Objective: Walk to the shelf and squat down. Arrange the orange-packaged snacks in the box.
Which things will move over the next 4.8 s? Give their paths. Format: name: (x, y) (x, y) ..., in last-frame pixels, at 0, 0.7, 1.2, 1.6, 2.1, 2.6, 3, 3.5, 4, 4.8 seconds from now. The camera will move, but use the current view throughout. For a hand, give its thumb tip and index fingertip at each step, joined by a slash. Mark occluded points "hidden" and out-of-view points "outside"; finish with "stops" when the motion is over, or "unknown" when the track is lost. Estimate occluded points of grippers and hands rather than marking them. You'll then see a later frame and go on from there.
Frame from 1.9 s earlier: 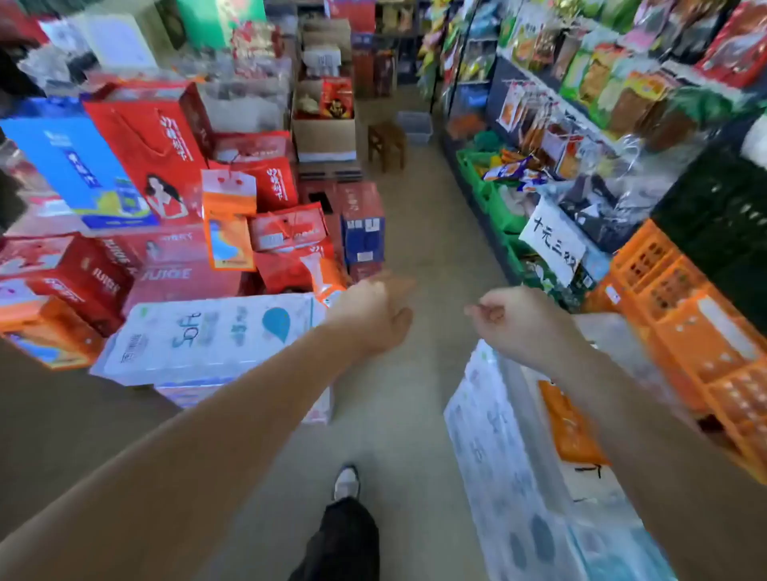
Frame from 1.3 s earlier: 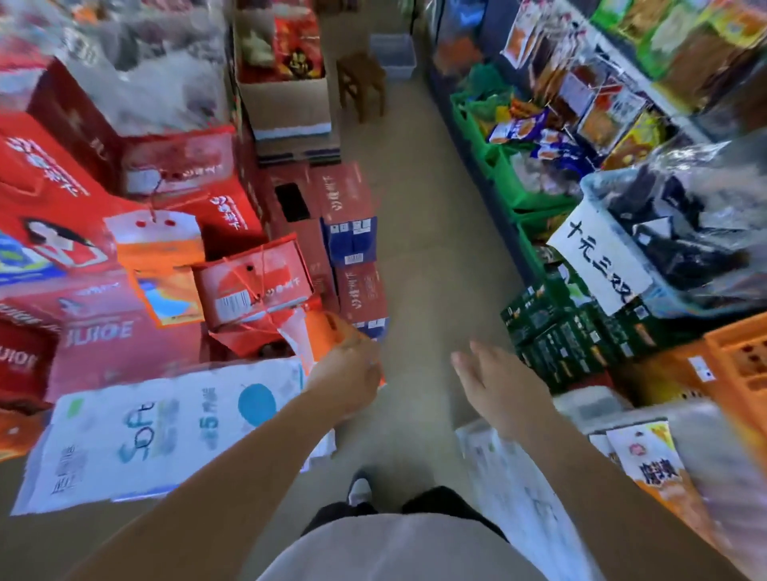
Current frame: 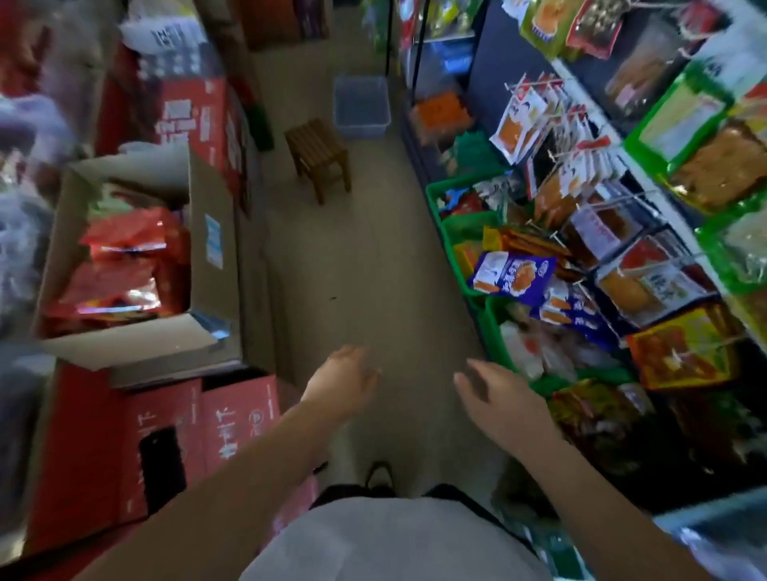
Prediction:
left hand: (377, 367)/(365, 349) (352, 146)/(337, 143) (337, 38)/(329, 40) (381, 6)/(376, 15) outside (417, 54)/(422, 58) (419, 110)/(415, 113) (411, 98)/(404, 102) (413, 97)/(413, 98) (416, 87)/(420, 86)
right hand: (458, 373)/(469, 356) (422, 125)/(427, 131) (391, 38)/(400, 52) (430, 5)/(435, 19) outside/(442, 4) (433, 57)/(431, 66) (424, 107)/(421, 117) (416, 105)/(413, 116) (419, 98)/(413, 104) (415, 91)/(417, 88)

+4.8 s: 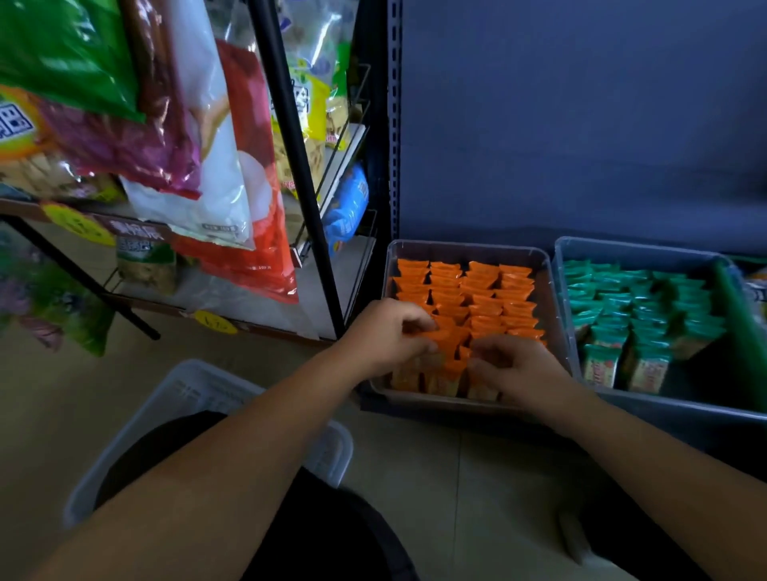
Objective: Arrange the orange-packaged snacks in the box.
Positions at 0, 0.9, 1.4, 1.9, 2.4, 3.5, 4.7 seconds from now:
orange cracker packet: (407, 374) (484, 269) (471, 278) (483, 304) (494, 270) (410, 375) (411, 388)
left hand: (437, 345)/(436, 329) (493, 290)/(490, 266) (521, 293)/(476, 266) (467, 249)/(468, 263) (492, 312)/(481, 277) (382, 368)/(386, 341) (386, 368)/(389, 352)
right hand: (467, 360)/(463, 346) (517, 227)/(504, 237) (506, 253)/(489, 244) (496, 269)/(481, 262) (515, 236)/(505, 244) (408, 373)/(412, 372) (399, 339)/(405, 370)

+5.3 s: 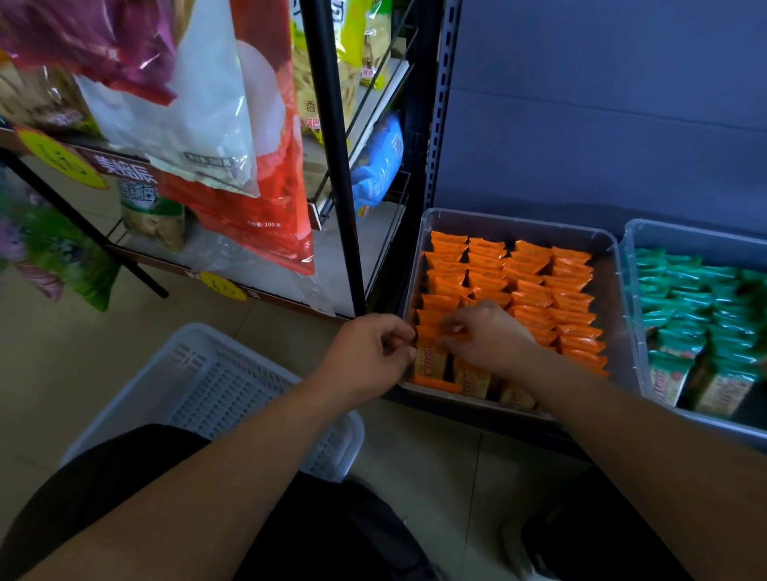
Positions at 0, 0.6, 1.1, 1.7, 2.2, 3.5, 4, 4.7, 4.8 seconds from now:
orange cracker packet: (431, 353) (461, 330) (560, 351) (621, 251) (568, 268) (517, 278) (451, 343) (432, 372) (432, 372)
left hand: (410, 349)/(414, 336) (458, 323)/(463, 301) (500, 270)/(513, 266) (578, 310)/(557, 246) (562, 284)/(558, 270) (496, 295)/(517, 278) (405, 330)/(421, 321) (413, 331)/(413, 316) (413, 329)/(412, 315)
right hand: (436, 338)/(436, 324) (463, 316)/(463, 303) (526, 278)/(512, 269) (604, 210)/(605, 217) (565, 240)/(554, 215) (538, 251)/(521, 228) (452, 341)/(453, 330) (439, 323)/(438, 311) (437, 330)/(435, 312)

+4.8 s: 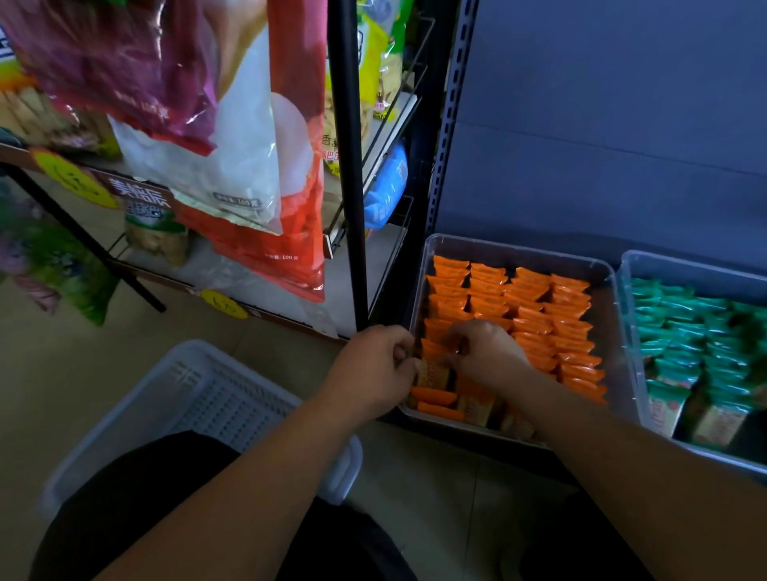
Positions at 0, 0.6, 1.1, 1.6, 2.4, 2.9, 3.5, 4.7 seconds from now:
orange cracker packet: (435, 364) (439, 375) (444, 376) (507, 354) (543, 310) (509, 313) (520, 351) (480, 334)
left hand: (418, 356)/(417, 342) (417, 363)/(422, 351) (414, 371)/(421, 359) (493, 333)/(498, 309) (535, 365)/(522, 291) (523, 339)/(507, 308) (489, 295)/(491, 327) (456, 350)/(466, 335)
right hand: (440, 355)/(438, 337) (446, 371)/(445, 358) (455, 365)/(447, 351) (505, 319)/(494, 314) (549, 266)/(541, 264) (516, 291)/(515, 280) (511, 323)/(508, 309) (495, 324)/(491, 310)

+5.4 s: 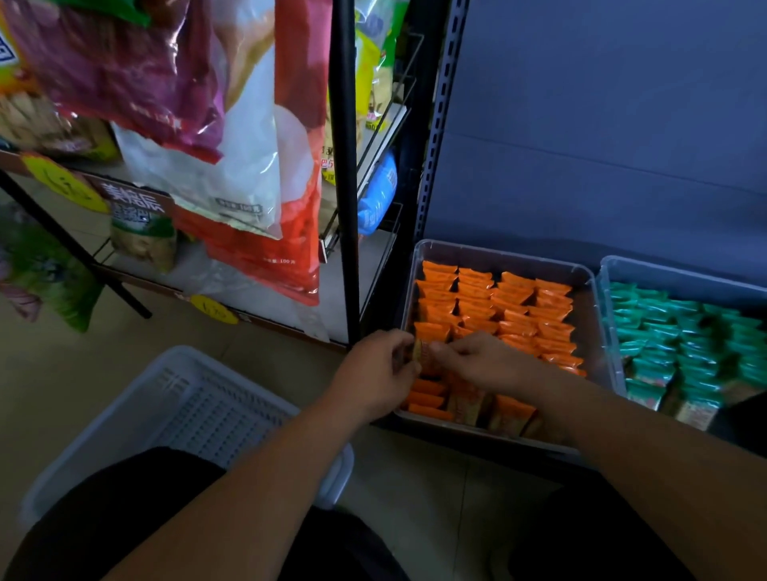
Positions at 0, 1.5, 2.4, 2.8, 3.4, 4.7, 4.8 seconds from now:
orange cracker packet: (430, 343) (536, 340) (546, 296) (528, 310) (539, 306) (433, 358) (428, 365)
left hand: (422, 362)/(419, 336) (513, 301)/(520, 316) (570, 337)/(530, 294) (531, 334)/(523, 312) (545, 348)/(532, 290) (410, 363)/(411, 333) (412, 368)/(410, 339)
right hand: (431, 344)/(442, 374) (522, 307)/(522, 290) (555, 259)/(560, 262) (545, 284)/(533, 261) (551, 275)/(550, 269) (429, 346)/(429, 344) (424, 351)/(421, 349)

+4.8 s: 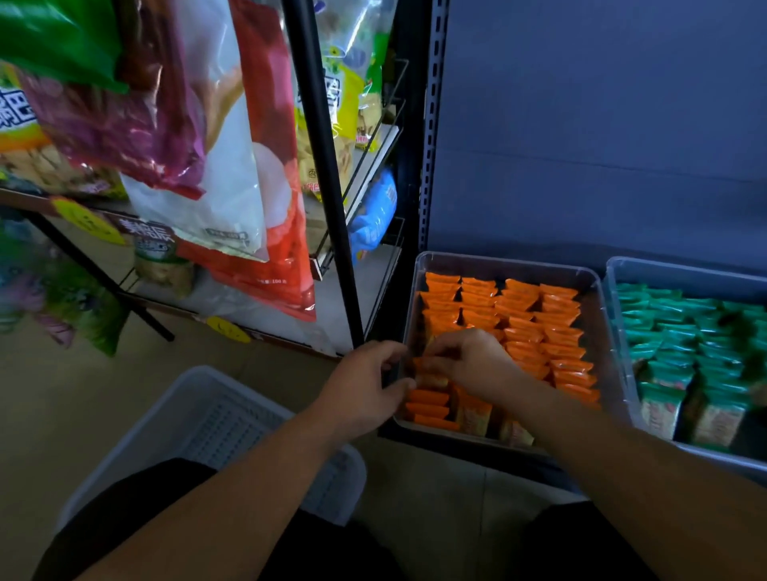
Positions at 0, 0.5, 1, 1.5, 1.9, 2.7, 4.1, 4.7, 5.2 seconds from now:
orange cracker packet: (441, 325) (441, 325) (442, 338) (456, 339) (505, 384) (519, 302) (524, 303) (497, 315) (445, 322)
left hand: (414, 377)/(411, 350) (421, 356)/(412, 334) (432, 346)/(428, 324) (444, 338)/(440, 306) (469, 338)/(473, 334) (494, 367)/(488, 304) (500, 342)/(494, 312) (490, 351)/(488, 329) (427, 348)/(416, 326)
right hand: (427, 361)/(424, 359) (461, 319)/(464, 336) (442, 339)/(439, 331) (448, 319)/(449, 313) (477, 326)/(474, 327) (513, 269)/(504, 278) (514, 283)/(506, 280) (493, 302)/(492, 288) (445, 324)/(450, 316)

